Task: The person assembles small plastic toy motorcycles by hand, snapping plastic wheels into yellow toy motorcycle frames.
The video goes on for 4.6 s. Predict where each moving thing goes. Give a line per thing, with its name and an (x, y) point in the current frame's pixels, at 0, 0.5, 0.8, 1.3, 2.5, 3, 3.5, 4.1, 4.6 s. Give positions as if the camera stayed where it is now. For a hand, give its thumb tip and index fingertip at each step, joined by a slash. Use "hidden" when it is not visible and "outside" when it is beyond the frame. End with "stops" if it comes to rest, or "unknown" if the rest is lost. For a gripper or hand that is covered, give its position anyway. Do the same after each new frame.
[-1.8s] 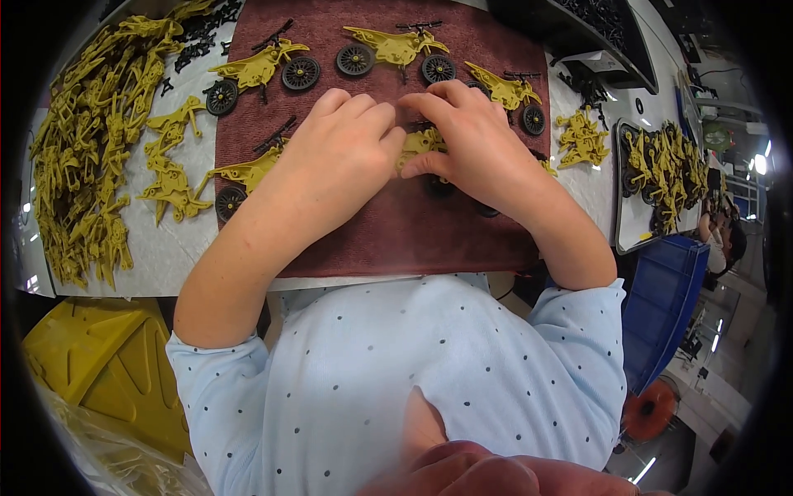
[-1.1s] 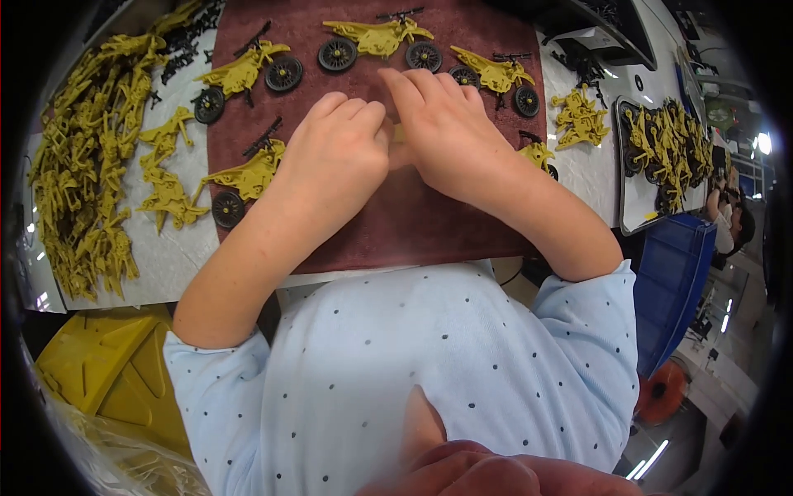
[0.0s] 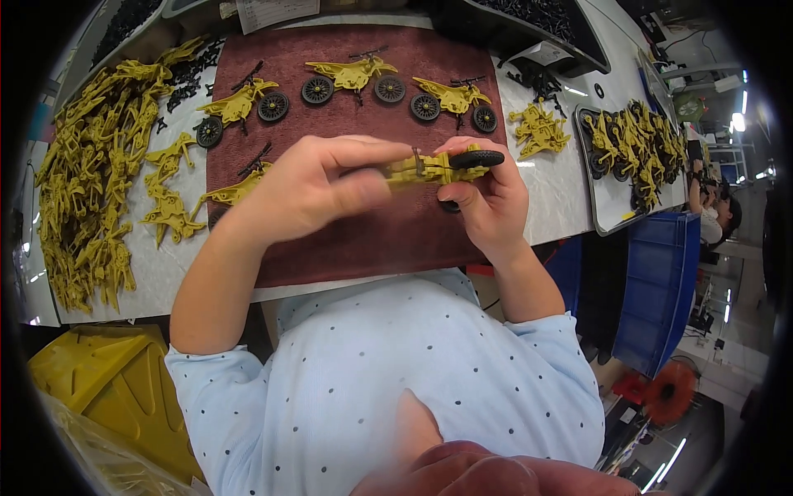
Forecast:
yellow toy motorcycle: (419, 170) (426, 194) (427, 195) (429, 206) (416, 155) (424, 163) (414, 169) (419, 172) (427, 172)
left hand: (390, 205)/(406, 158) (403, 216)/(417, 178) (390, 214)/(417, 183) (396, 225)/(423, 195) (393, 189)/(400, 184) (398, 187)/(395, 130) (392, 183)/(396, 149) (381, 138)/(399, 157) (391, 169)/(398, 162)
right hand: (428, 195)/(452, 153) (413, 220)/(436, 169) (415, 215)/(439, 174) (419, 239)/(440, 182) (487, 151)/(451, 123) (449, 180)/(461, 140) (417, 187)/(435, 148) (429, 198)/(460, 121) (444, 181)/(457, 138)

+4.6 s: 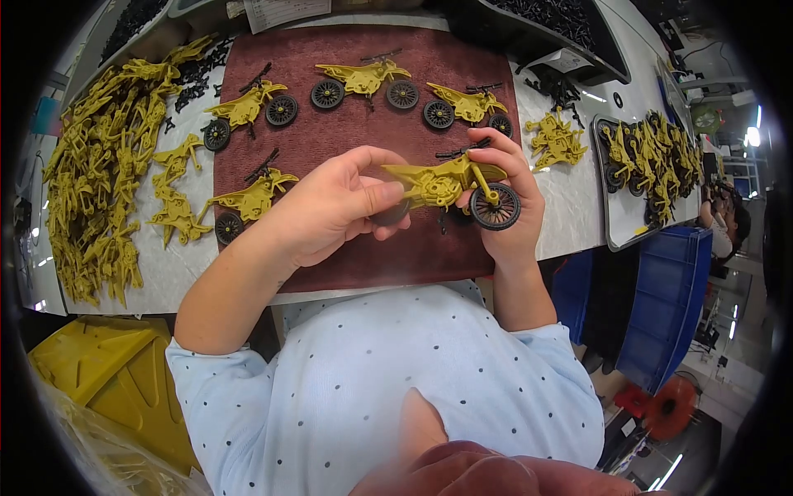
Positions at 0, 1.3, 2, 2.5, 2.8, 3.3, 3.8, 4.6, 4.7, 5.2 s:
yellow toy motorcycle: (437, 185) (425, 218) (417, 166) (410, 163) (408, 164) (420, 169) (429, 206) (430, 211) (431, 208) (411, 151)
left hand: (400, 182)/(408, 172) (410, 220)/(415, 204) (382, 197)/(403, 159) (376, 206)/(399, 181) (383, 225)/(400, 180) (400, 196)/(406, 163) (413, 226)/(425, 187) (415, 231)/(429, 191) (415, 228)/(429, 190) (389, 201)/(414, 162)
right hand: (455, 194)/(470, 151) (407, 233)/(439, 199) (430, 227)/(492, 184) (427, 214)/(441, 209) (417, 219)/(432, 215) (420, 215)/(468, 177) (427, 235)/(455, 184) (432, 222)/(456, 188) (432, 224)/(455, 186) (412, 216)/(443, 178)

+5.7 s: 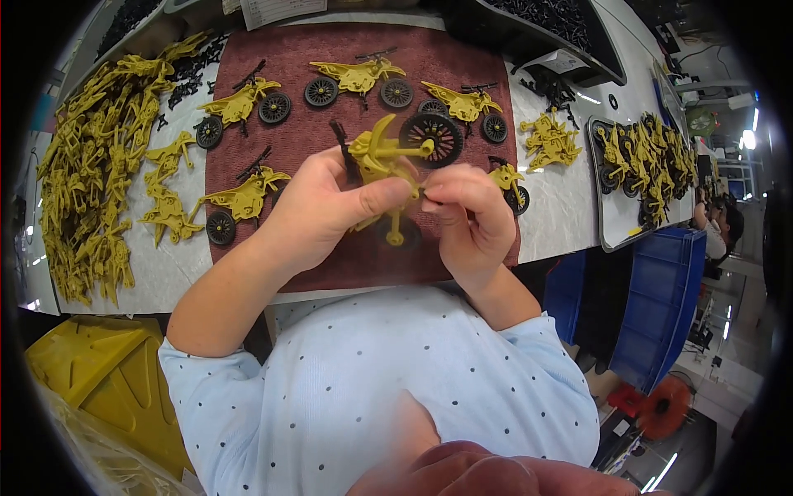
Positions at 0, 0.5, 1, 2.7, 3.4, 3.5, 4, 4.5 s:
yellow toy motorcycle: (390, 171) (385, 176) (390, 179) (404, 191) (385, 197) (381, 188) (393, 179) (398, 196)
left hand: (397, 184)/(400, 167) (407, 187)/(412, 174) (401, 183)/(410, 174) (407, 225)/(407, 160) (382, 222)/(382, 168) (380, 218)/(381, 165) (361, 192)/(371, 136) (384, 199)/(383, 166)
right hand: (414, 202)/(427, 189) (406, 209)/(419, 187) (403, 213)/(420, 193) (408, 220)/(425, 182) (390, 214)/(413, 190) (392, 213)/(414, 187) (401, 214)/(431, 177) (406, 224)/(431, 192)

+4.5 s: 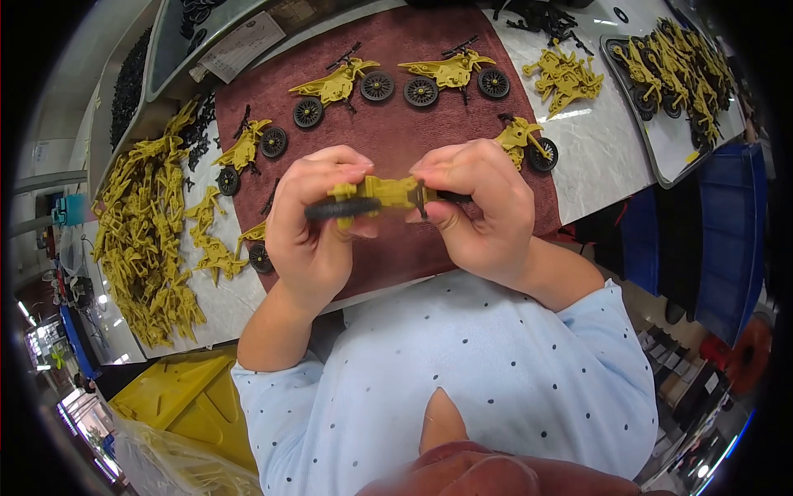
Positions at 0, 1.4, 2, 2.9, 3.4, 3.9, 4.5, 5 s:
yellow toy motorcycle: (384, 195) (383, 186) (386, 189) (350, 197) (385, 179) stops
left hand: (371, 202)/(356, 172) (400, 207)/(385, 139) (381, 204)/(386, 142) (367, 234)/(341, 150) (389, 207)/(371, 144) (398, 201)/(378, 146) (393, 190)/(385, 149) (389, 183)/(384, 142)
right hand: (406, 218)/(418, 180) (420, 225)/(416, 210) (424, 215)/(424, 209) (418, 247)/(437, 203) (408, 220)/(403, 183) (405, 216)/(409, 179) (407, 232)/(425, 201) (413, 217)/(418, 195)

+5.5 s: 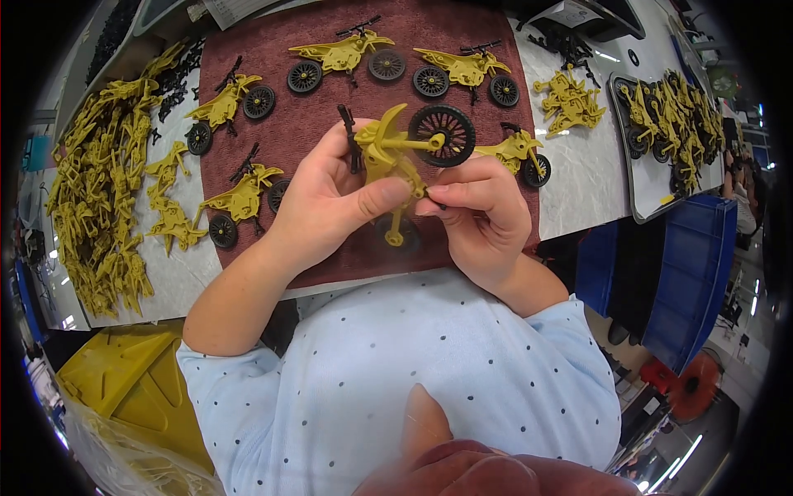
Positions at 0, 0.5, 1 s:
left hand: (399, 183)/(391, 127) (407, 209)/(394, 135) (402, 213)/(375, 138)

